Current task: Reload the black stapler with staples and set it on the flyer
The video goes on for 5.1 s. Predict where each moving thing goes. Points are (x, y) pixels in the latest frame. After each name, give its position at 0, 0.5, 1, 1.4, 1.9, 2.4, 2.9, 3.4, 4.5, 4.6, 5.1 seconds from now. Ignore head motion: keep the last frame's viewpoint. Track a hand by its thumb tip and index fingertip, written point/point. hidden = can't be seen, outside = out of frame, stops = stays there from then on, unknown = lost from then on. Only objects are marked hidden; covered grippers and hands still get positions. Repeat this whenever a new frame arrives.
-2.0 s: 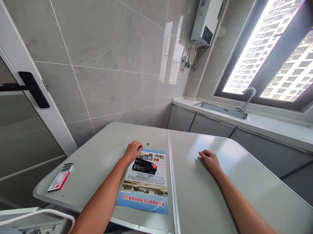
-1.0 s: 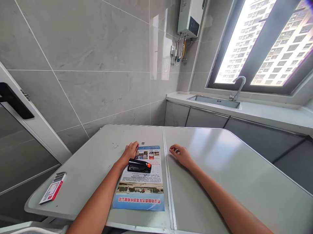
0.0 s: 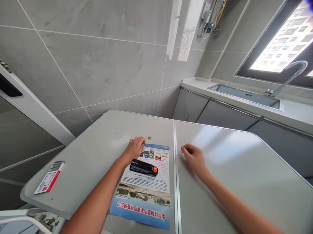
black stapler with orange button: (144, 168) (144, 168) (144, 168) (144, 168) (144, 168) (144, 168) (144, 168) (144, 168) (144, 168) (144, 168) (168, 182)
blue and white printed flyer: (144, 182) (144, 182) (144, 182) (144, 182) (144, 182) (148, 180) (148, 174) (161, 183) (177, 182) (178, 182) (177, 194)
left hand: (142, 143)/(145, 145) (144, 144)/(147, 144) (141, 143)/(144, 145) (142, 142)/(144, 145) (143, 140)/(143, 145) (145, 143)/(144, 144) (146, 144)/(145, 145) (151, 147)/(152, 149) (159, 158)/(163, 153) (159, 159)/(164, 153) (158, 161)/(165, 153)
right hand: (182, 148)/(182, 153) (177, 168)/(188, 178) (173, 170)/(183, 179) (171, 168)/(176, 171) (169, 167)/(171, 172) (168, 172)/(177, 181) (171, 205)/(182, 214) (186, 211)/(194, 215) (190, 164)/(194, 169) (183, 182)/(181, 174) (176, 195)/(166, 183)

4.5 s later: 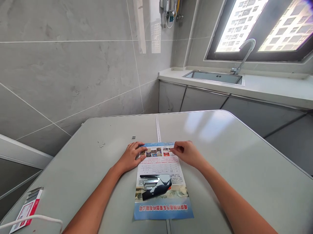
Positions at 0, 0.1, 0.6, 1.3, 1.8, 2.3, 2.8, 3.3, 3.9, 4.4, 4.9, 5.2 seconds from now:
black stapler with orange button: (156, 186) (156, 186) (156, 176) (160, 159) (160, 160) (159, 162) (161, 162) (161, 162) (160, 162) (160, 158) (166, 154) (161, 167)
blue and white printed flyer: (161, 174) (161, 173) (162, 185) (162, 173) (162, 178) stops
left hand: (144, 156)/(148, 150) (144, 157)/(149, 150) (144, 159)/(149, 150) (136, 145)/(139, 140) (143, 159)/(147, 153) (143, 159)/(147, 154) (146, 164)/(148, 158) (149, 168)/(148, 163) (148, 170)/(149, 161) (144, 156)/(151, 150) (141, 151)/(146, 147) (138, 145)/(141, 142)
right hand: (171, 154)/(176, 157) (165, 172)/(163, 166) (161, 186)/(151, 178) (160, 163)/(157, 153) (159, 165)/(155, 156) (158, 168)/(154, 157) (175, 158)/(177, 163) (176, 162)/(187, 169) (163, 168)/(159, 163) (167, 159)/(155, 159) (170, 155)/(162, 151) (162, 170)/(159, 166)

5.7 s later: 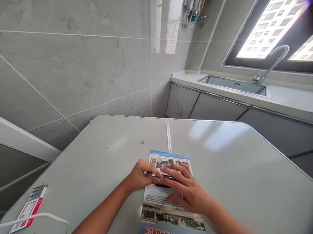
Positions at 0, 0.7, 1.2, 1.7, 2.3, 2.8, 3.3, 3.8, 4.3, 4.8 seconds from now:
black stapler with orange button: (165, 181) (164, 177) (164, 177) (163, 178) (172, 181) (172, 181) (172, 181) (170, 181) (172, 180) (175, 176)
small strip of staples: (142, 142) (142, 142) (142, 142) (142, 142) (142, 142) (142, 146) (142, 149) hidden hidden hidden
left hand: (162, 182)/(160, 178) (161, 187)/(160, 183) (163, 188)/(161, 183) (163, 191)/(161, 185) (161, 179)/(157, 177) (143, 151)/(146, 143) (141, 150)/(145, 148) (151, 153)/(152, 150) (157, 159)/(160, 155) (161, 169)/(161, 168)
right hand: (169, 197)/(162, 180) (172, 196)/(163, 191) (174, 195)/(165, 194) (175, 201)/(164, 197) (184, 176)/(175, 171) (194, 152)/(190, 146) (197, 149)/(194, 143) (175, 190)/(171, 182) (178, 187)/(175, 181) (181, 182)/(178, 177)

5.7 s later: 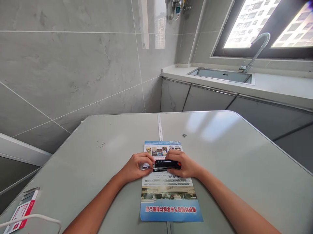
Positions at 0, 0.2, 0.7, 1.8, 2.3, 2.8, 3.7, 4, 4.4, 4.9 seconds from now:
black stapler with orange button: (167, 165) (167, 165) (167, 165) (167, 164) (165, 167) (165, 164) (190, 148) (188, 146) (190, 150) (188, 152)
left hand: (153, 169)/(154, 171) (153, 169)/(155, 169) (153, 168)/(155, 170) (149, 171)/(152, 169) (150, 169)/(148, 168) (149, 162)/(149, 161) (150, 168)/(153, 153) (151, 172)/(154, 156) unknown
right hand: (169, 170)/(168, 166) (169, 170)/(168, 166) (169, 170)/(168, 166) (169, 170)/(167, 166) (167, 174)/(164, 167) (164, 170)/(163, 164) (189, 151)/(186, 148) (188, 149)/(184, 144) (185, 153)/(183, 149) (181, 157)/(180, 151)

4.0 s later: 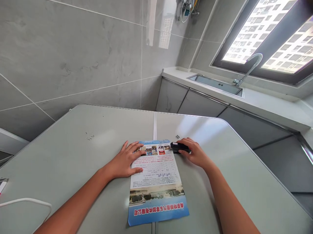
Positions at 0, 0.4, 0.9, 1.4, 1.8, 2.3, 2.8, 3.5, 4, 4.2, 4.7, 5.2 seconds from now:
black stapler with orange button: (180, 148) (182, 151) (180, 153) (178, 151) (173, 150) (172, 150) (171, 150) (182, 140) (148, 170) (155, 167) (172, 167) (174, 167)
blue and white printed flyer: (156, 178) (156, 178) (156, 178) (156, 178) (156, 178) (156, 178) (156, 178) (156, 178) (158, 181) (163, 182) (180, 180) (181, 180)
right hand: (181, 150)/(177, 145) (177, 154)/(175, 149) (173, 158)/(173, 152) (172, 153)/(168, 147) (172, 151)/(165, 145) (172, 151)/(165, 146) (172, 152)/(165, 151) (185, 143)/(184, 142) (151, 177)/(152, 172) (160, 175)/(161, 170) (178, 179)/(175, 165) (199, 141)/(201, 146)

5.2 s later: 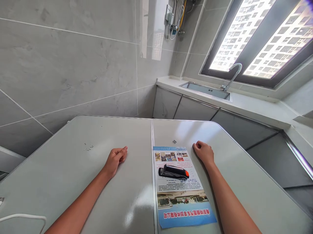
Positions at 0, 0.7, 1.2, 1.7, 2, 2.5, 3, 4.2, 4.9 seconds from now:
black stapler with orange button: (174, 172) (174, 172) (174, 172) (174, 172) (175, 172) (177, 173) (177, 173) (175, 183) (174, 182)
blue and white printed flyer: (179, 183) (179, 183) (179, 183) (179, 183) (179, 183) (179, 183) (179, 183) (179, 183) (189, 191)
left hand: (127, 147)/(118, 158) (128, 148)/(120, 159) (129, 148)/(120, 159) (129, 149)/(120, 160) (129, 149)/(120, 160) (129, 149)/(119, 159) (129, 148)/(119, 159) (144, 166)/(147, 160) (160, 153)/(161, 154)
right hand: (195, 145)/(197, 150) (194, 145)/(196, 149) (194, 145)/(196, 149) (190, 160)/(183, 157) (184, 178)/(178, 172) (192, 143)/(196, 150) (192, 144)/(195, 150) (182, 193)/(170, 185) (184, 192)/(172, 184)

